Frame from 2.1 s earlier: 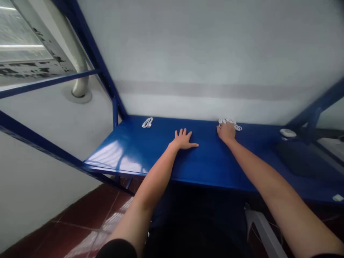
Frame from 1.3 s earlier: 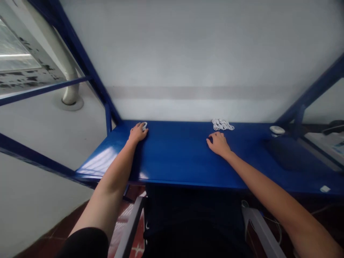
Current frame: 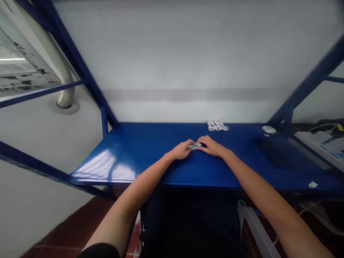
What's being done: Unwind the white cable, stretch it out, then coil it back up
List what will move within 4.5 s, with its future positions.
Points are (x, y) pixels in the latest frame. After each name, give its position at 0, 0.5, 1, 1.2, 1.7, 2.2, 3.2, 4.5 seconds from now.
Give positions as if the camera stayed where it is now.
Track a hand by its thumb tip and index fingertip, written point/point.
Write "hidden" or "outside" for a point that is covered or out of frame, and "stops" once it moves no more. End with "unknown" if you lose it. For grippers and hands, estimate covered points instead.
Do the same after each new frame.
white cable: (195, 146) (192, 146) (191, 145) (191, 143) (190, 145) (190, 147) (188, 145) (164, 141)
left hand: (191, 148)/(196, 145) (191, 148)/(191, 146) (192, 147)/(188, 151) (191, 145)/(187, 151) (191, 143)/(188, 149) (190, 142)/(187, 149) (170, 139)/(169, 145) (116, 139)/(116, 146)
right hand: (198, 148)/(196, 146) (196, 145)/(193, 145) (195, 143)/(193, 141) (195, 143)/(193, 139) (193, 141)/(195, 139) (194, 140)/(195, 140) (209, 139)/(206, 139) (228, 140)/(226, 138)

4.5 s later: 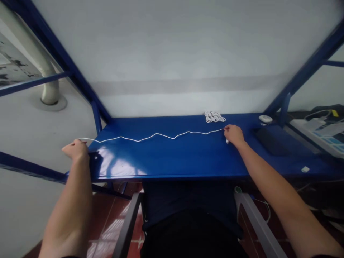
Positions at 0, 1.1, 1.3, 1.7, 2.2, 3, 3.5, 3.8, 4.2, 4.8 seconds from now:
white cable: (160, 135) (175, 130) (175, 130) (175, 130) (175, 130) (175, 129) (177, 131) (179, 133) (181, 135) (184, 137)
left hand: (110, 135)/(111, 143) (137, 133)/(137, 133) (134, 131)/(133, 132) (133, 129)/(132, 131) (134, 130)/(132, 131) (133, 131)/(132, 133) (145, 132)/(144, 135) (155, 134)/(154, 136) (171, 133)/(168, 136) (184, 133)/(182, 139)
right hand: (225, 131)/(223, 130) (223, 130)/(222, 130) (225, 130)/(223, 130) (225, 129)/(224, 129) (225, 129)/(224, 129) (223, 130)/(222, 129) (215, 130)/(214, 129) (203, 130)/(203, 130) (190, 130)/(190, 130) (187, 131)/(188, 132)

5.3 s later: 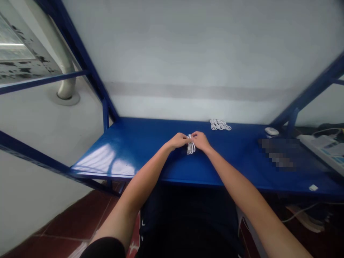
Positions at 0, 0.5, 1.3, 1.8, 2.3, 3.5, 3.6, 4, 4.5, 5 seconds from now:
white cable: (190, 145) (187, 142) (189, 136) (188, 136) (191, 138) (193, 141) (194, 141) (191, 135) (192, 136) (194, 134)
left hand: (194, 140)/(188, 145) (192, 138)/(193, 141) (189, 133)/(188, 133) (186, 128)/(186, 135) (194, 136)/(190, 144) (194, 145)/(191, 146) (194, 144)/(191, 145) (191, 138)/(188, 141) (192, 139)/(189, 143) (195, 136)/(192, 144)
right hand: (191, 139)/(190, 138) (191, 135)/(192, 136) (192, 129)/(193, 136) (188, 128)/(190, 136) (192, 131)/(193, 138) (191, 133)/(198, 141) (191, 132)/(197, 140) (229, 132)/(230, 133) (237, 141)/(235, 138) (210, 137)/(212, 135)

